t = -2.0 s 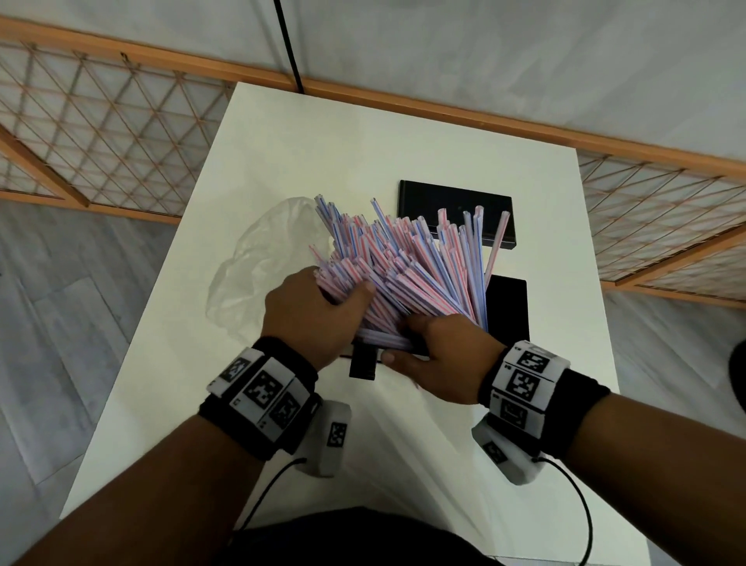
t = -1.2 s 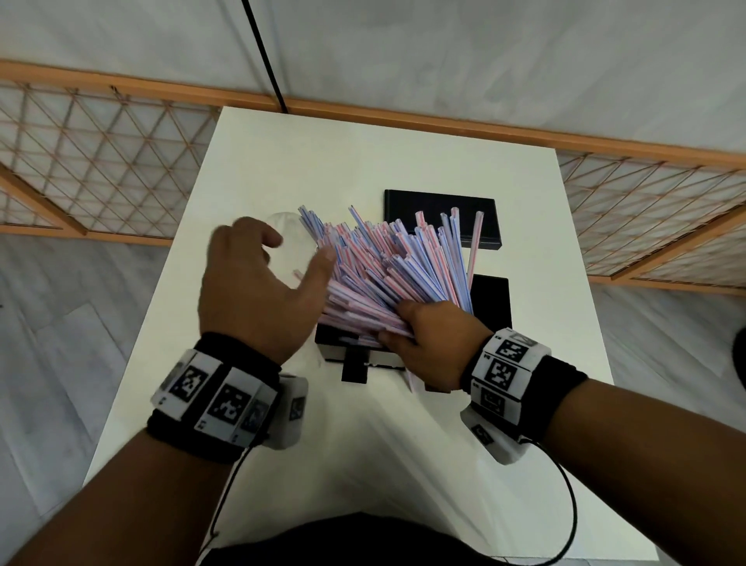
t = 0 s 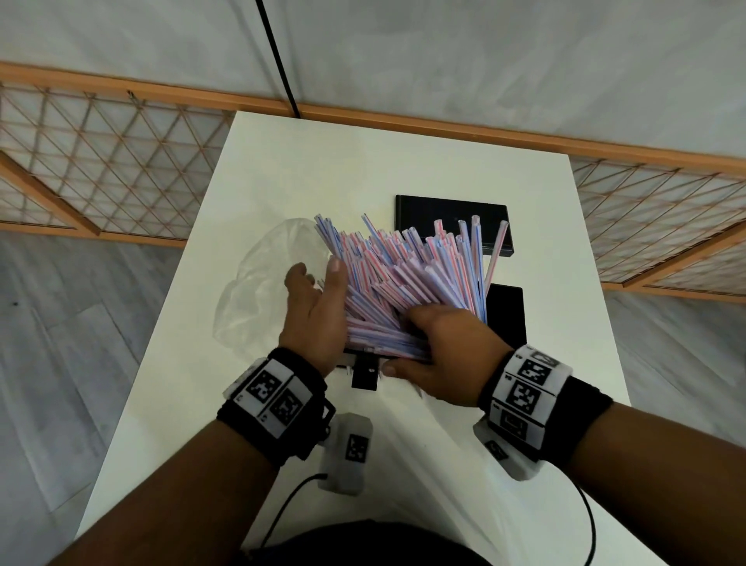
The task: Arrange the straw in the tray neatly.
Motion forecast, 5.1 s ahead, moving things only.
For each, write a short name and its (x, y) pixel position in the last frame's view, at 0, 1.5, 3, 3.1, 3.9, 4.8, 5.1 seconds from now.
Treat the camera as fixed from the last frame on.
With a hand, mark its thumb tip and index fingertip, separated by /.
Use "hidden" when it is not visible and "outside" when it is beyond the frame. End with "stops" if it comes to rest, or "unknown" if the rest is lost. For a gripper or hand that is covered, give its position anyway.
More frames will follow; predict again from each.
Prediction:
bundle of pink and blue straws: (406, 282) (407, 277) (405, 284) (406, 284) (406, 273) (402, 271) (404, 265)
left hand: (334, 256)/(307, 260) (361, 272)/(334, 295) (321, 264)/(336, 273) (329, 265)/(347, 273) (369, 271)/(347, 274) (373, 296)/(339, 289) (368, 283)/(357, 291)
right hand: (384, 365)/(407, 337) (360, 364)/(384, 333) (389, 372)/(415, 348) (387, 371)/(417, 351) (370, 375)/(362, 321) (347, 363)/(351, 296) (347, 353)/(343, 286)

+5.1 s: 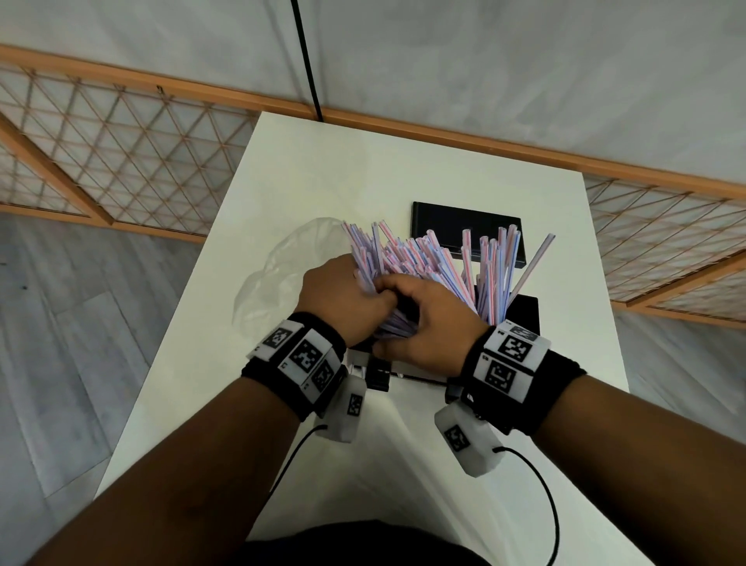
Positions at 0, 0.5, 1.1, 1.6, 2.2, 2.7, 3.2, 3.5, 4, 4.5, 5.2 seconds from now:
bundle of pink and blue straws: (425, 268) (416, 278) (426, 281) (415, 282) (419, 285) (423, 294) (423, 294) (423, 294) (422, 291) stops
single pink striped straw: hidden hidden (429, 397) (429, 397) (429, 397) (429, 397) (375, 385) (365, 368) (363, 373) (361, 380) (356, 403)
left hand: (391, 284)/(380, 291) (374, 260)/(362, 282) (391, 253)/(375, 276) (380, 270)/(365, 284) (370, 244)/(360, 256) (308, 305)/(332, 312) (345, 365)/(340, 353) (358, 365)/(351, 354) (347, 370)/(346, 359) (343, 388)/(343, 374) (351, 375)/(348, 384)
right hand: (370, 350)/(366, 286) (417, 337)/(419, 311) (410, 345)/(432, 314) (432, 331)/(444, 326) (432, 341)/(453, 346) (422, 410)/(427, 404) (429, 401)/(424, 399) (473, 419)/(466, 414) (440, 368)/(455, 355) (443, 372)/(454, 367) (443, 371)/(450, 365)

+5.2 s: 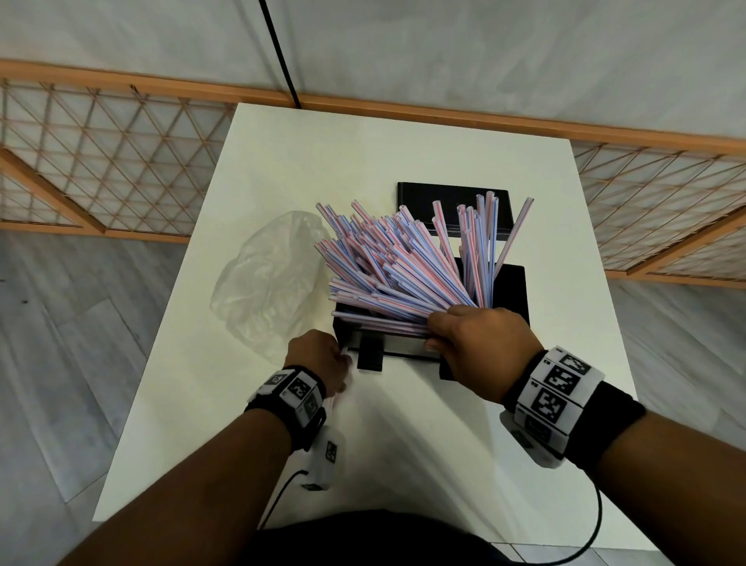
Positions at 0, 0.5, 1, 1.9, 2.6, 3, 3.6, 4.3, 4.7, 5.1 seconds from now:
bundle of pink and blue straws: (406, 266) (405, 267) (406, 267) (425, 252) (411, 272) (387, 271) (374, 270) (394, 276) stops
single pink striped straw: (338, 379) (333, 402) (340, 377) (416, 264) hidden hidden hidden hidden hidden hidden
left hand: (344, 358)/(342, 368) (344, 365)/(342, 375) (328, 399)/(322, 398) (411, 268)/(411, 268) (355, 223)/(307, 217) (356, 183)/(350, 209) (344, 191)/(336, 215) (333, 228)/(348, 247) (370, 254)/(343, 273) (350, 252)/(339, 283)
right hand: (431, 345)/(438, 338) (429, 345)/(441, 339) (424, 333)/(439, 304) (432, 311)/(434, 317) (461, 274)/(507, 249) (421, 265)/(429, 245) (402, 272)/(408, 237) (422, 327)/(431, 314) (407, 328)/(425, 317) (397, 332)/(421, 313)

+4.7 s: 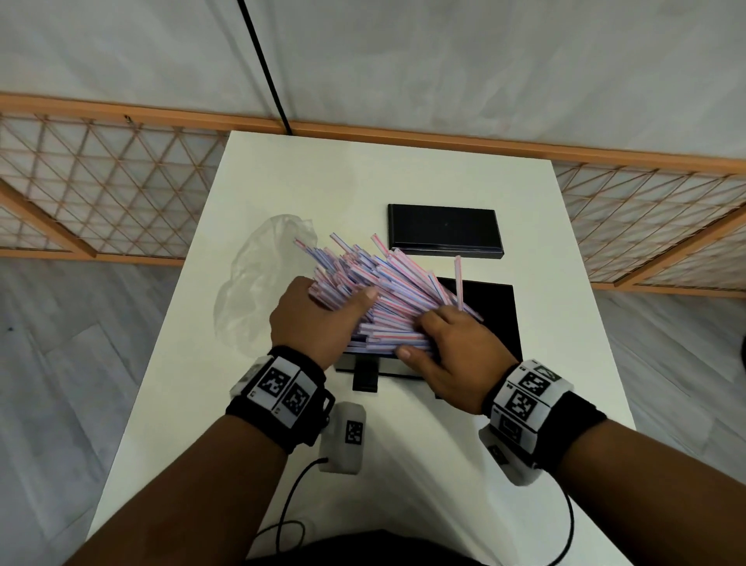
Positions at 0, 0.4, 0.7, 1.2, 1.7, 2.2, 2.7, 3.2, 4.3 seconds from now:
bundle of pink and blue straws: (385, 296) (385, 298) (381, 297) (385, 300) (384, 298) (388, 293) (387, 298) (389, 300) (411, 310)
left hand: (362, 278)/(336, 296) (342, 276)/(333, 307) (346, 278)/(335, 308) (322, 259)/(333, 264) (324, 265)/(338, 268) (337, 267)/(347, 276) (366, 295)/(332, 290) (340, 272)/(329, 296) (329, 163)/(370, 164)
right hand: (401, 350)/(418, 337) (391, 354)/(414, 334) (391, 337)/(418, 322) (405, 346)/(424, 340) (387, 348)/(405, 345) (373, 344)/(392, 327) (412, 349)/(426, 343) (418, 341)/(444, 336) (448, 178)/(467, 256)

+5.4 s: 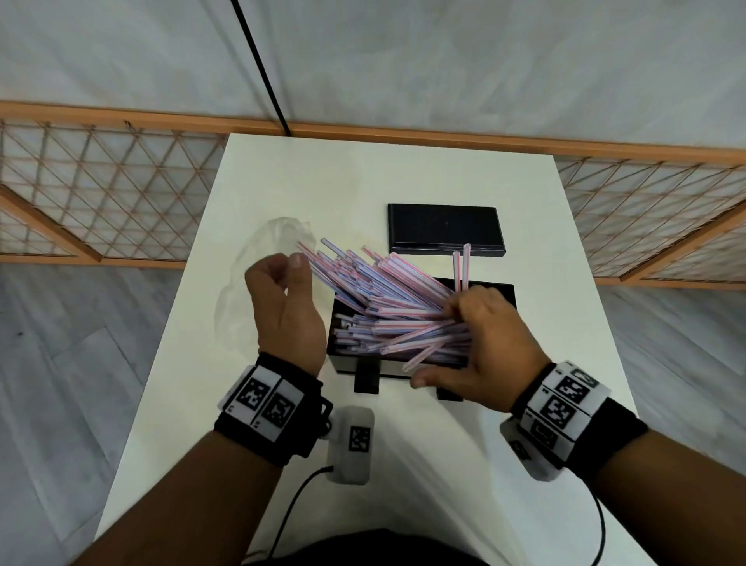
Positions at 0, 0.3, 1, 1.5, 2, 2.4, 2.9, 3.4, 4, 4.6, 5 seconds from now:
left hand: (294, 255)/(295, 261) (317, 241)/(324, 246) (375, 240)/(364, 240) (349, 224)/(352, 243) (339, 258)/(349, 267) (353, 258)/(348, 270) (342, 257)/(353, 283) (350, 269)/(363, 280) (368, 279)/(349, 280) (356, 298)/(357, 296) (338, 285)/(362, 290)
right hand: (415, 379)/(446, 324) (401, 352)/(456, 318) (386, 344)/(415, 272) (383, 335)/(410, 280) (405, 346)/(418, 332) (402, 340)/(427, 338) (425, 329)/(445, 315) (401, 336)/(419, 317) (388, 333)/(411, 322) (418, 374)/(428, 338) (399, 362)/(418, 323)

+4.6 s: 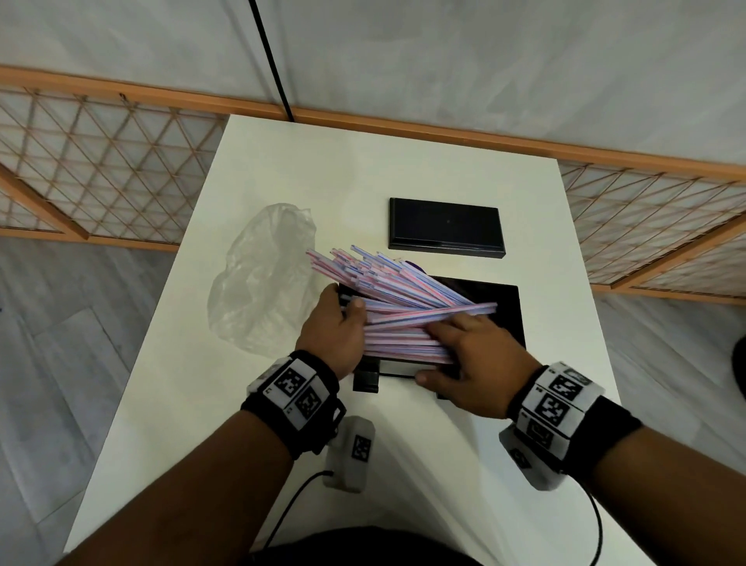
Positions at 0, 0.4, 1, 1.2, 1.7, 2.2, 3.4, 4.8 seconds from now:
left hand: (356, 293)/(356, 291) (338, 278)/(362, 285) (348, 269)/(344, 271) (350, 251)/(344, 246) (370, 243)/(372, 250) (353, 247)/(364, 254) (356, 269)/(332, 261) (379, 281)/(370, 249)
right hand: (416, 374)/(426, 337) (398, 360)/(417, 321) (423, 334)/(446, 316) (421, 336)/(435, 300) (390, 321)/(408, 280) (375, 327)/(397, 280) (417, 338)/(426, 311) (413, 326)/(431, 301)

